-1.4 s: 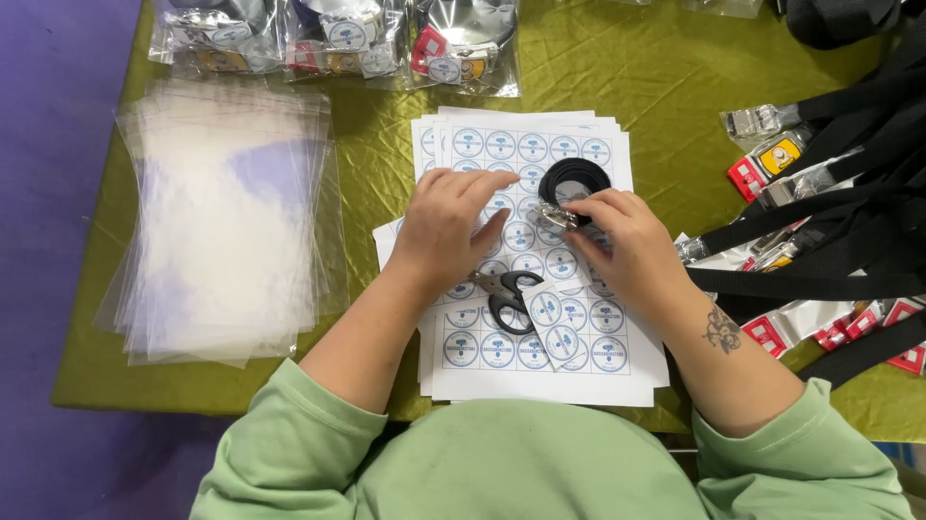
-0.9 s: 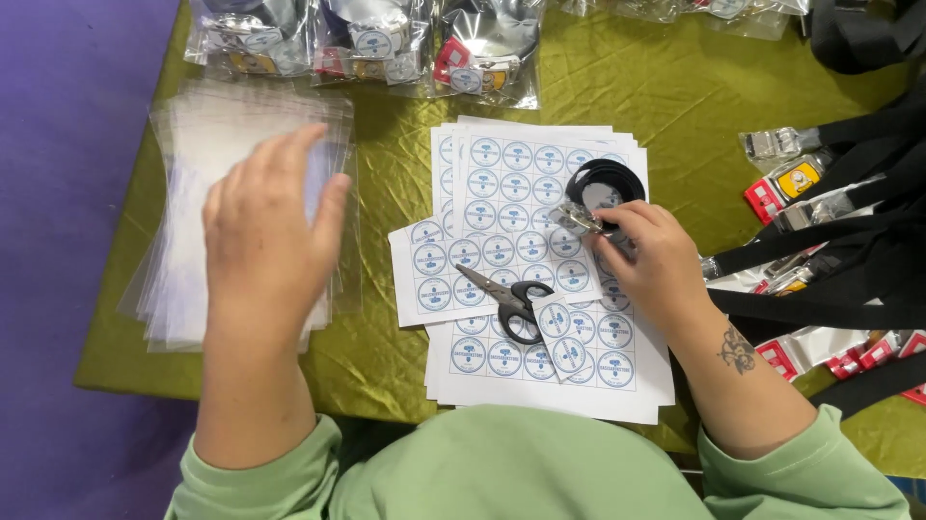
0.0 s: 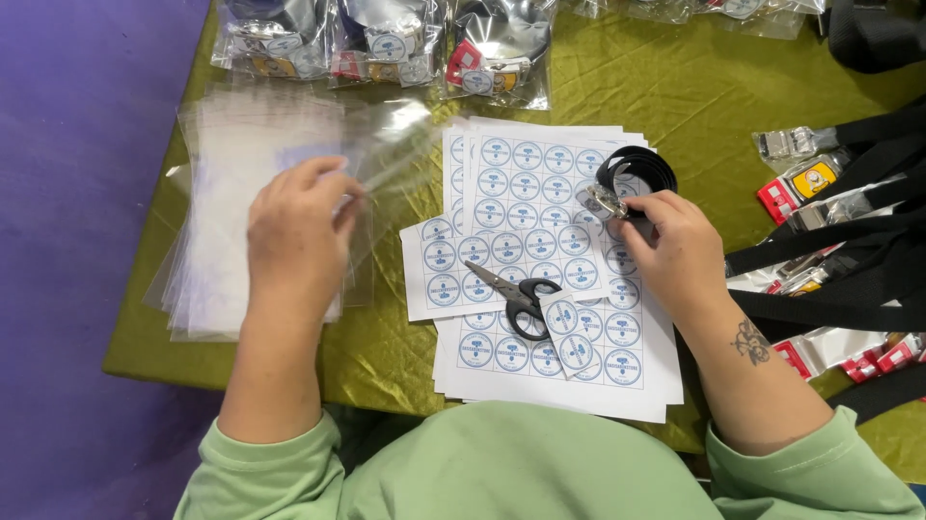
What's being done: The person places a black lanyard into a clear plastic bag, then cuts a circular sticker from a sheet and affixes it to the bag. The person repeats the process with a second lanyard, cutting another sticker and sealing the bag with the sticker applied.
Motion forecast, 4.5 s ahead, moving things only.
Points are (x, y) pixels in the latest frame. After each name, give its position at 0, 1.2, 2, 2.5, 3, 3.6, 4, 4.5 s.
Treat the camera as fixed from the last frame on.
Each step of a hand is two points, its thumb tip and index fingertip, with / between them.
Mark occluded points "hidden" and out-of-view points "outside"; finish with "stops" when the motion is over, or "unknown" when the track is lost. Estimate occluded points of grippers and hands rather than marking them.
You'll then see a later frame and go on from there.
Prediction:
coiled black strap with metal buckle: (634, 183) (580, 217) (673, 159) (670, 159) (665, 161) (661, 162) (655, 167) (573, 223)
clear plastic bag: (354, 166) (524, 184) (512, 169) (522, 170) (517, 174) (516, 172) (512, 164) (511, 165)
left hand: (352, 205)/(354, 200) (550, 190)/(570, 215) (554, 247)/(552, 214) (527, 213)/(542, 182) (521, 200)/(520, 193) (521, 228)/(536, 206) (503, 190)/(518, 177) (526, 219)/(537, 179)
right hand: (626, 223)/(628, 205) (581, 262)/(575, 241) (649, 195)/(674, 190) (648, 196)/(669, 186) (646, 200)/(668, 191) (641, 200)/(664, 188) (637, 205)/(658, 196) (574, 258)/(576, 237)

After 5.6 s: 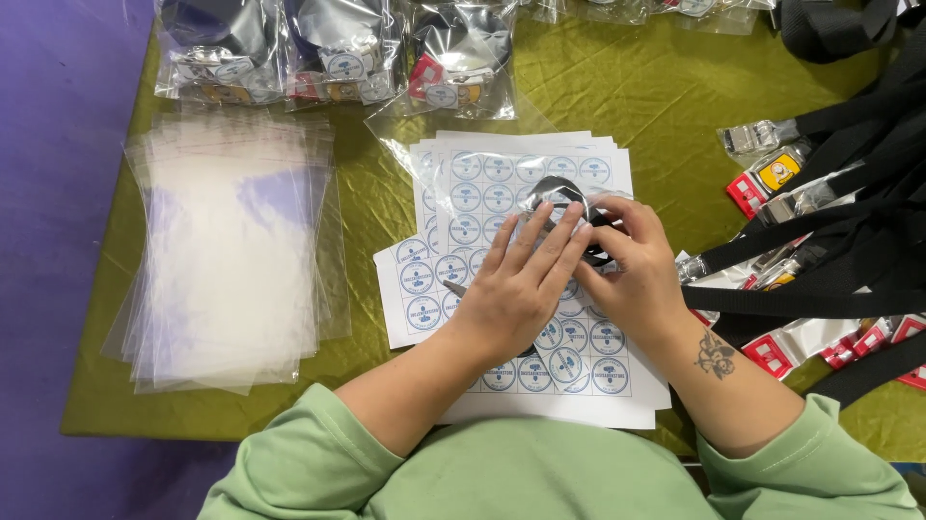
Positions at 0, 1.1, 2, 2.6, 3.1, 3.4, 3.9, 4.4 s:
coiled black strap with metal buckle: (561, 217) (556, 225) (556, 222) (546, 218) (559, 218) (555, 204) (551, 206) (559, 198)
clear plastic bag: (495, 185) (519, 205) (611, 251) (593, 232) (612, 252) stops
left hand: (550, 271)/(589, 228) (561, 243)/(548, 201) (569, 260)/(568, 207) (538, 250)/(538, 194) (575, 287)/(581, 231) (534, 242)/(532, 200) (550, 251)/(543, 200) (549, 246)/(543, 196)
right hand: (565, 246)/(582, 239) (548, 260)/(566, 248) (555, 260)/(568, 249) (560, 259)/(561, 247) (560, 267)/(573, 254) (561, 263)/(546, 251) (543, 280)/(549, 243) (556, 270)/(545, 234)

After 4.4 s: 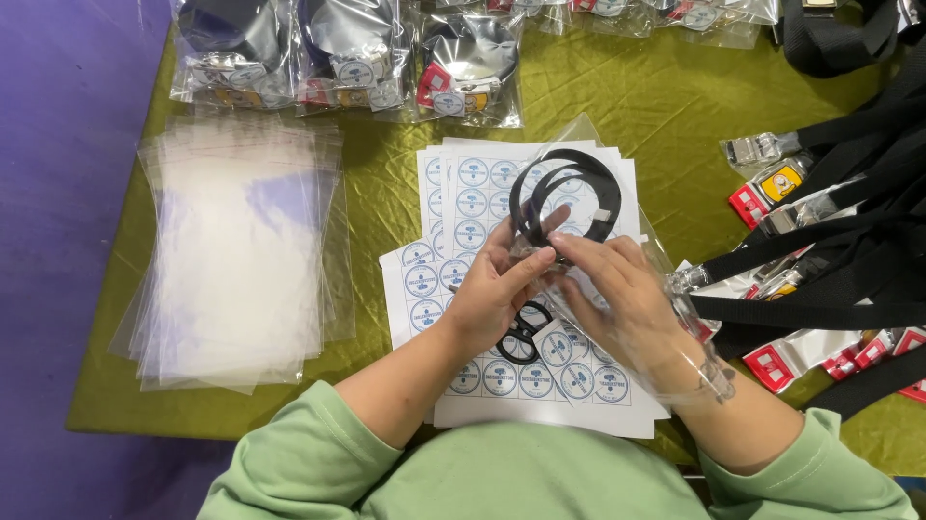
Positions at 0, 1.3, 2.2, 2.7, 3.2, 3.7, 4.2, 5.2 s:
coiled black strap with metal buckle: (564, 205) (580, 201) (600, 153) (608, 155) (613, 151) (573, 164) stops
clear plastic bag: (611, 257) (633, 261) (654, 185) (680, 189) (690, 187) (654, 182) (670, 177) (670, 177)
black-handled scissors: (511, 322) (511, 322) (511, 322) (511, 322) (511, 313) (498, 305) (498, 305) (571, 248)
round blue logo sticker: (556, 348) (556, 348) (556, 348) (556, 348) (543, 293) (531, 242) (524, 237) (462, 189)
round blue logo sticker: (576, 380) (576, 380) (576, 380) (576, 380) (550, 277) (543, 278) (529, 248) (488, 159)
left hand: (554, 252)/(549, 203) (544, 252)/(547, 220) (524, 252)/(514, 206) (559, 344)/(559, 287) (553, 272)/(548, 251) (535, 253)/(532, 228) (530, 233)/(522, 227) (478, 198)/(466, 191)
right hand: (561, 276)/(551, 240) (576, 257)/(572, 241) (681, 192)/(674, 160) (720, 183)/(704, 173) (718, 200)/(685, 148) (721, 170)/(701, 161) (602, 274)/(577, 274) (579, 254)/(567, 240)

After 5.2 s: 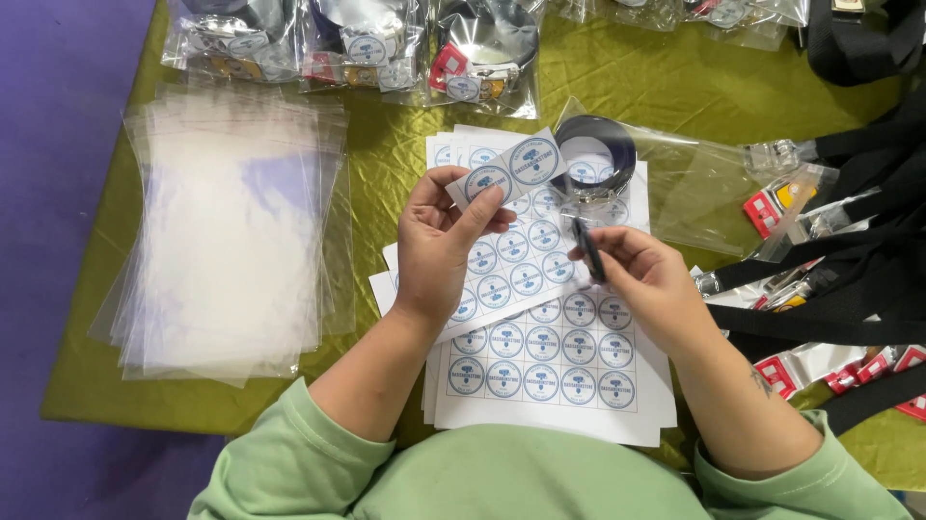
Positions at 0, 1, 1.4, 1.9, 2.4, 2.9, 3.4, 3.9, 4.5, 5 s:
black-handled scissors: (589, 251) (554, 268) (557, 274) (563, 279) (561, 279) (558, 273) (552, 273) (553, 276) stops
round blue logo sticker: (489, 188) (502, 209) (516, 223) (524, 227) (526, 226) (524, 227) (517, 220) (516, 219) (523, 227) (526, 232)
round blue logo sticker: (534, 160) (552, 195) (564, 211) (572, 217) (572, 217) (570, 212) (561, 205) (562, 204) (570, 216) (574, 223)
left hand: (494, 194)/(481, 185) (511, 219)/(483, 209) (525, 232)/(502, 222) (533, 236)/(510, 227) (535, 237)/(511, 227) (532, 234)/(514, 222) (528, 222)/(509, 225) (528, 219)/(510, 228) (536, 229)/(516, 236) (538, 233)/(519, 239)
right hand: (591, 256)/(579, 240) (564, 318)/(531, 302) (567, 312)/(533, 302) (566, 312)/(533, 303) (566, 310)/(534, 303) (557, 305)/(542, 308) (546, 306)/(542, 312) (545, 307)/(546, 315) (551, 305)/(550, 314) (551, 300)/(551, 312)

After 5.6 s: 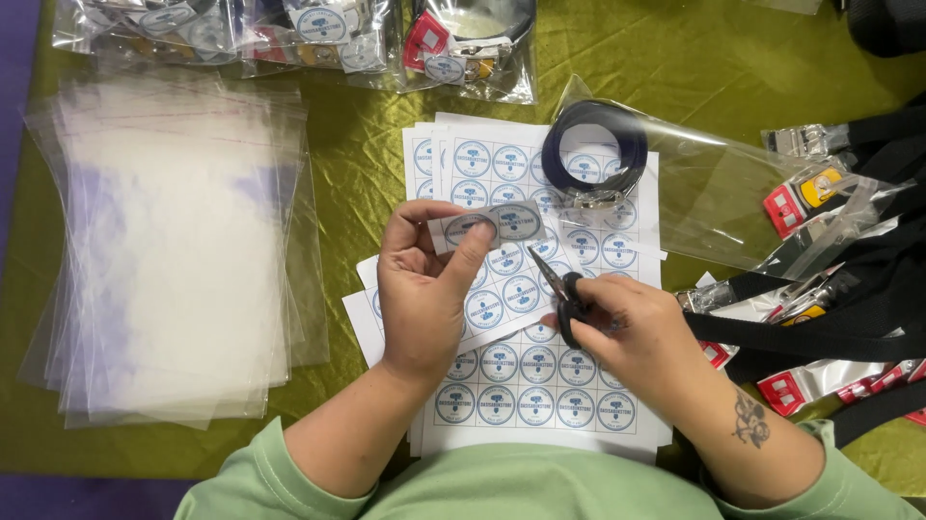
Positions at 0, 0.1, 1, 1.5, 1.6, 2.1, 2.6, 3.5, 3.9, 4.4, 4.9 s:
coiled black strap with metal buckle: (595, 152) (595, 152) (595, 152) (595, 152) (595, 152) (595, 152) (595, 152) (595, 152) (595, 152) (595, 152) (609, 173)
clear plastic bag: (706, 185) (706, 185) (706, 185) (706, 185) (706, 185) (706, 185) (706, 185) (706, 185) (706, 185) (706, 185) (711, 130)
black-handled scissors: (560, 292) (557, 294) (535, 323) stops
round blue logo sticker: (514, 221) (517, 221) (834, 244) (674, 193) (643, 189) (591, 179) (586, 178) (558, 190) (558, 190) (558, 190) (613, 234)
left hand: (485, 227)/(460, 217) (487, 227)/(464, 212) (559, 301)/(550, 267) (553, 287)/(531, 212) (552, 285)/(531, 212) (553, 285)/(532, 221) (554, 284)/(533, 221) (552, 281)/(529, 211) (557, 285)/(535, 221) (591, 335)/(570, 270) (586, 311)/(583, 249)
right hand: (568, 317)/(573, 288) (574, 319)/(581, 285) (852, 243)/(853, 235) (702, 202)/(684, 196) (672, 199)/(656, 194) (621, 191)/(604, 195) (613, 180)/(601, 187) (655, 193)/(650, 206) outside (689, 211)/(671, 226) (704, 183)/(702, 200)

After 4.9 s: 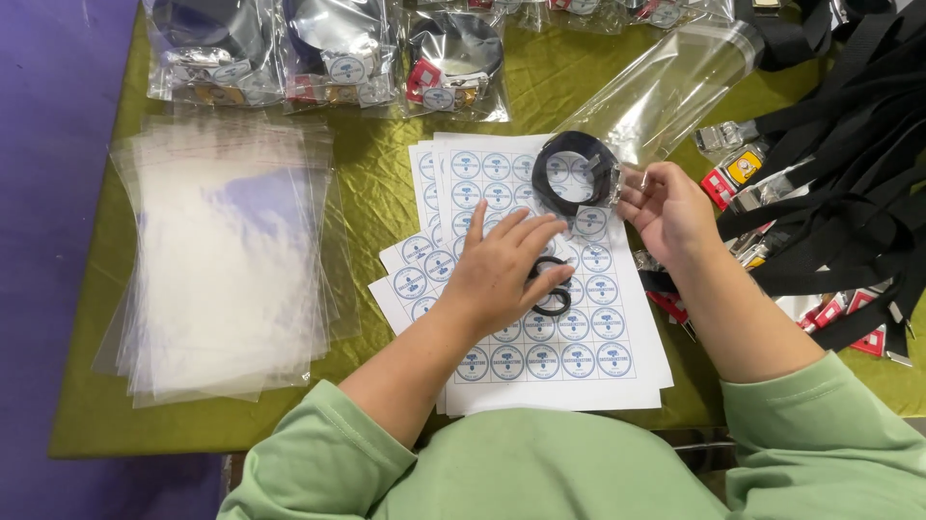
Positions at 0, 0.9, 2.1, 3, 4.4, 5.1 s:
coiled black strap with metal buckle: (576, 173) (524, 246) (527, 241) (532, 232) (533, 205) (572, 172)
clear plastic bag: (644, 123) (562, 165) (561, 158) (566, 202) (550, 202) (582, 181)
round blue logo sticker: (586, 220) hidden hidden hidden (516, 262) (547, 227)
left hand: (570, 269)/(562, 225) (483, 185)/(487, 193) (476, 182)/(458, 174) (483, 182)/(484, 182) (505, 204)/(492, 182) (476, 173)/(480, 169)
right hand: (651, 172)/(652, 185) (607, 198)/(602, 201) (616, 195)/(625, 178) (632, 201)/(624, 200) (580, 216)/(564, 209) (604, 197)/(593, 188)

